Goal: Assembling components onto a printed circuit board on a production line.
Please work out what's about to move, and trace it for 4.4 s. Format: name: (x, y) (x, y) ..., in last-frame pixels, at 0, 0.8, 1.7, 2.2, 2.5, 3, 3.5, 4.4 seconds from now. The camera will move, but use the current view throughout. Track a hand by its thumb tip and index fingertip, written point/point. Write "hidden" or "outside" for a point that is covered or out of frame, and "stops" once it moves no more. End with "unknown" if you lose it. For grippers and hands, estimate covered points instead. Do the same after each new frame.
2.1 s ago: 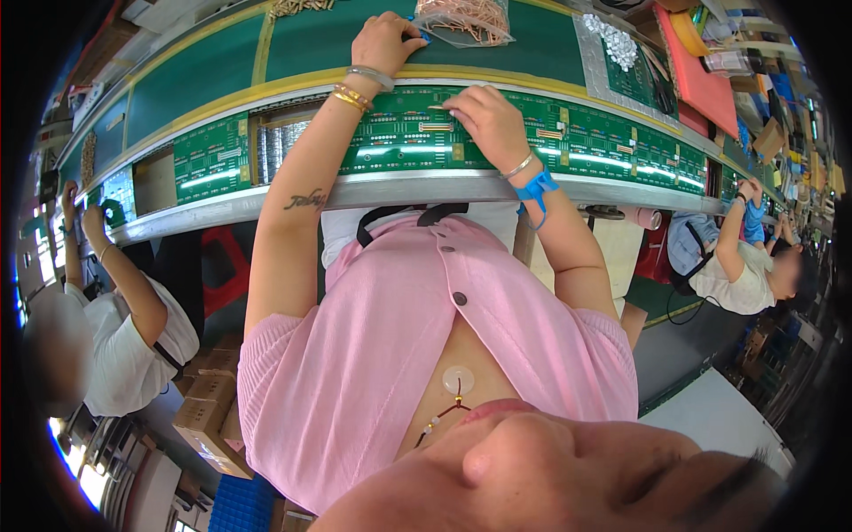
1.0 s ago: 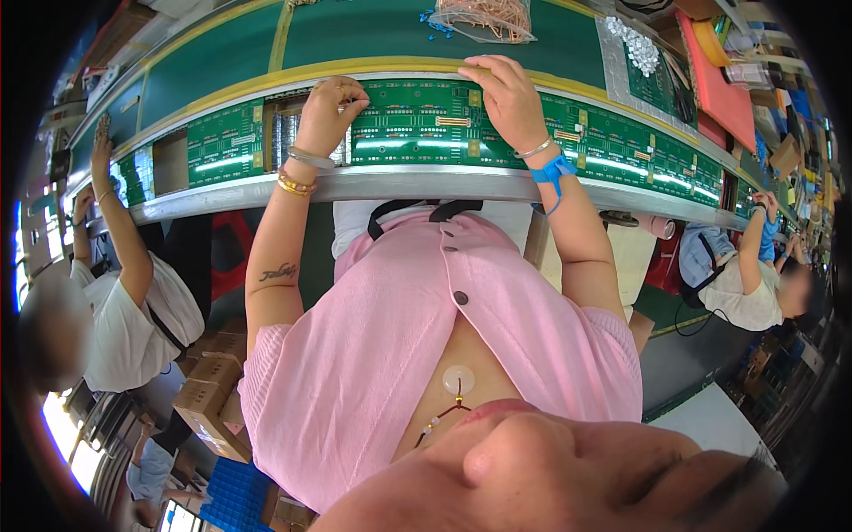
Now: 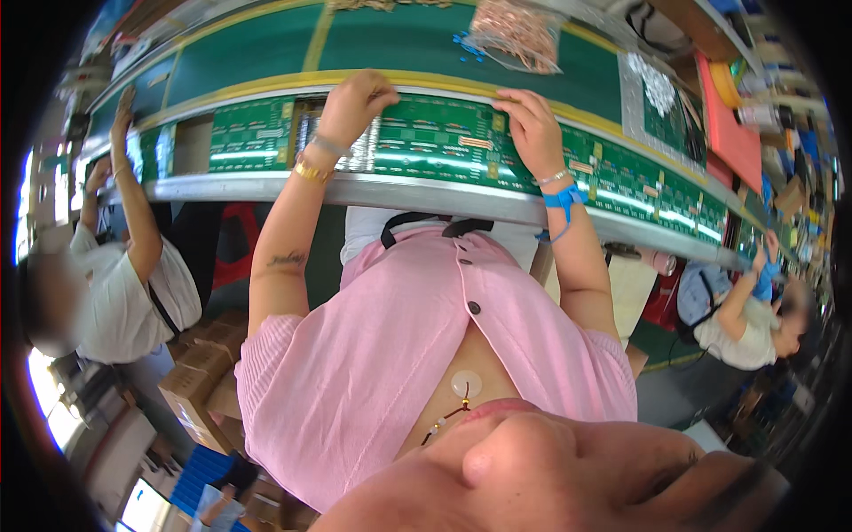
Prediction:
green circuit board: (441, 138) (441, 138) (441, 138) (441, 138) (441, 138) (441, 138) (441, 138) (470, 137)
green circuit board: (252, 136) (252, 136) (252, 136) (252, 136) (252, 136) (252, 136) (297, 134) (319, 128)
small white connector: hidden hidden hidden (587, 79) (569, 87) (493, 135) (492, 134) hidden
left hand: (397, 93)/(394, 89) (424, 5)/(422, 5) (485, 140)/(488, 130) (488, 142)/(487, 134) (491, 139)/(488, 132) (383, 111)/(371, 106) (383, 117)/(369, 121) (406, 116)/(390, 119)
right hand: (516, 116)/(501, 105) (644, 78)/(650, 76) (623, 80)/(627, 82) (591, 79)/(596, 74) (566, 92)/(570, 84) (492, 138)/(496, 131) (490, 140)/(494, 133) (397, 204)/(394, 186)

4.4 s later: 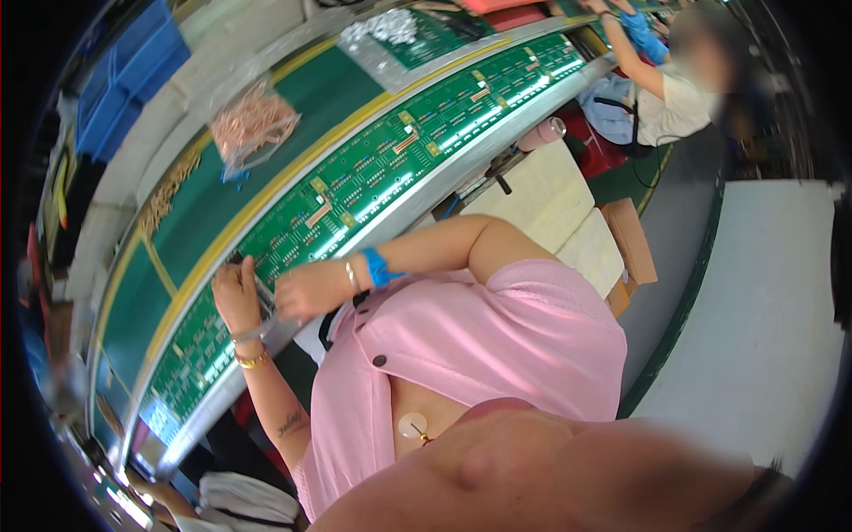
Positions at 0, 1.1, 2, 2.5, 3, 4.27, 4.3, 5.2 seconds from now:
green circuit board: (298, 229) (400, 149) stops
green circuit board: (213, 326) (222, 324) (288, 249) stops
green circuit board: (177, 382) (180, 388) (217, 327) stops
copper jumper wire: hidden hidden hidden hidden hidden (245, 151) (242, 151) (298, 220)
left hand: (249, 263)/(245, 273) (196, 345)/(180, 364) (243, 183)/(239, 182) (242, 194)/(239, 193) (246, 203)/(242, 195) (287, 227)/(283, 225) (287, 227)/(283, 225) (247, 173)/(240, 172)
right hand: (302, 324)/(287, 315) (307, 151)/(308, 148) (301, 179)/(296, 177) (322, 223)/(314, 223) (333, 221)/(316, 225) (260, 149)/(259, 144) (257, 147)/(256, 142) (315, 211)/(307, 210)

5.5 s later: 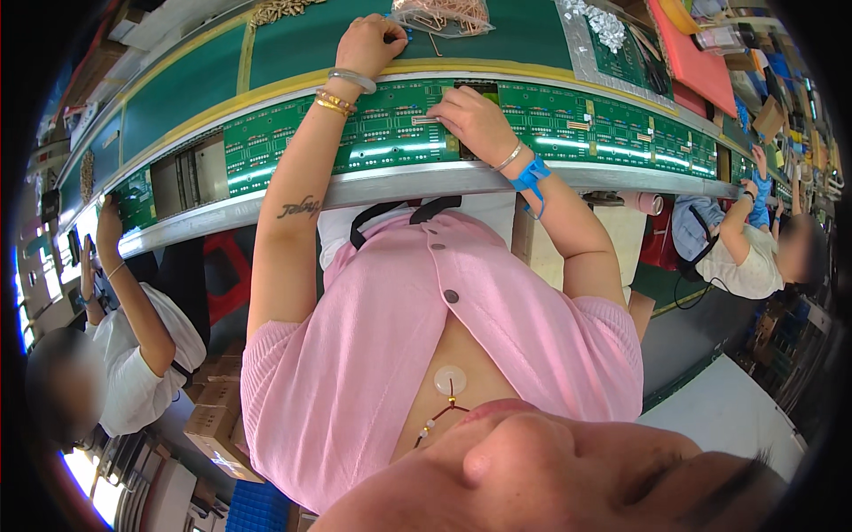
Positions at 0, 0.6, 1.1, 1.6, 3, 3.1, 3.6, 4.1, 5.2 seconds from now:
copper jumper wire: (434, 44) (434, 44) (426, 47) (440, 64) (446, 109) (443, 116) (429, 119) stops
left hand: (403, 41)/(401, 36) (383, 61)/(381, 54) (375, 106)/(373, 102) (380, 108)/(376, 105) (391, 45)/(394, 39) (389, 47)/(393, 41) (387, 48)/(390, 44) (380, 54)/(381, 49) (335, 89)/(331, 84)
right hand: (443, 123)/(435, 115) (465, 122)/(442, 110) (436, 55)/(441, 53) (443, 71)/(446, 65) (466, 127)/(449, 116) (461, 122)/(454, 111) (447, 123)/(449, 119) (501, 89)/(487, 72) (475, 59)/(476, 54)

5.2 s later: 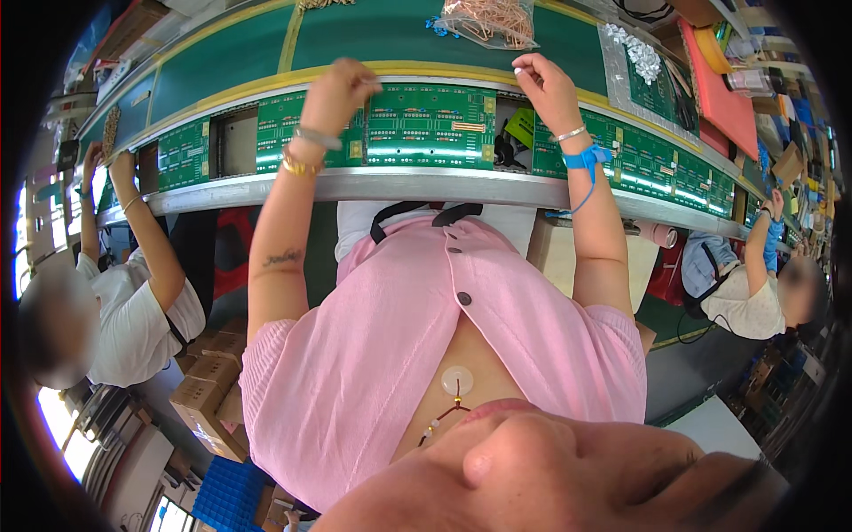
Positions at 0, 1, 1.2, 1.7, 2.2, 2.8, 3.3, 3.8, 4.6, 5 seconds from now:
green circuit board: (431, 126) (431, 126) (431, 126) (431, 126) (431, 126) (431, 126) (431, 126) (473, 122) (652, 166) (652, 166)
small white connector: (518, 70) (509, 85) (514, 82) (510, 84) (502, 89) (481, 116) hidden hidden hidden hidden
left hand: (374, 83)/(371, 77) (425, 75)/(426, 67) (471, 115)/(472, 105) (480, 121)/(477, 112) (479, 111)/(472, 104) (375, 105)/(354, 113) (383, 107)/(361, 117) (417, 120)/(401, 120) (499, 35)/(515, 30) (508, 49)/(522, 51)
right hand: (515, 72)/(516, 68) (511, 90)/(511, 83) (515, 86)/(514, 76) (511, 88)/(511, 77) (510, 97)/(507, 85) (485, 119)/(483, 114) (468, 141)/(459, 132) (384, 184)/(381, 167) (411, 182)/(417, 118) (412, 153)/(401, 110)

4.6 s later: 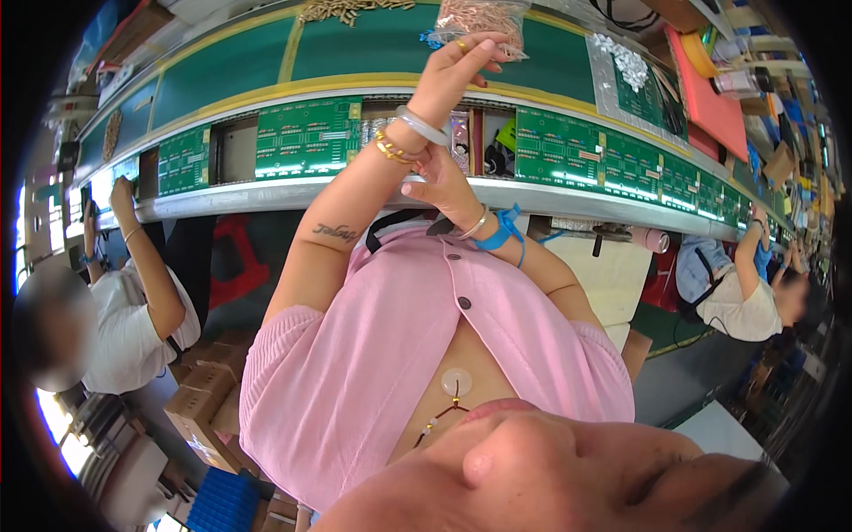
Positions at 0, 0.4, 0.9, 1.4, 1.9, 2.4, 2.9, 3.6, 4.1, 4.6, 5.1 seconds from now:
left hand: (490, 46)/(506, 41) (498, 59)/(513, 61) (506, 69)/(521, 76) (501, 70)/(506, 73) (485, 56)/(484, 45) (381, 105)/(379, 96) outside outside (288, 229)/(283, 206) (272, 162)/(257, 155) (273, 162)/(257, 151)
right hand: (405, 186)/(412, 126) (406, 157)/(398, 118) (408, 174)/(409, 118) (421, 153)/(423, 116) (422, 147)/(432, 138) (423, 117)/(418, 107) (430, 94)/(424, 83) (437, 89)/(431, 79) (438, 88)/(433, 79) (440, 99)/(434, 92) (440, 97)/(433, 91)

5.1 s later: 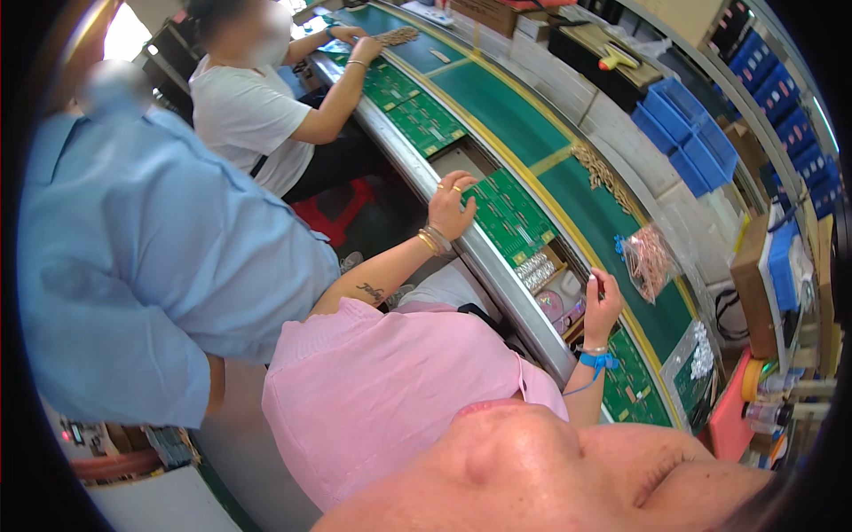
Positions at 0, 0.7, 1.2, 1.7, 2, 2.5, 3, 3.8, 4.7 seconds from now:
green circuit board: (509, 218) (509, 218) (509, 218) (509, 218) (509, 218) (509, 218) (507, 217) (506, 217) (538, 267)
left hand: (473, 199)/(475, 182) (468, 217)/(474, 201) (483, 203)/(481, 176) (492, 206)/(480, 172) (492, 205)/(481, 172) (489, 204)/(479, 170) (482, 203)/(475, 169) (484, 201)/(477, 168) (601, 254)/(612, 222)
right hand: (596, 278)/(596, 271) (594, 281)/(594, 273) (590, 283)/(591, 275) (589, 284)/(590, 276) (589, 283)/(589, 276) (583, 283)/(585, 276) (575, 286)/(578, 278) (631, 268)/(632, 268) (647, 282)/(643, 273)

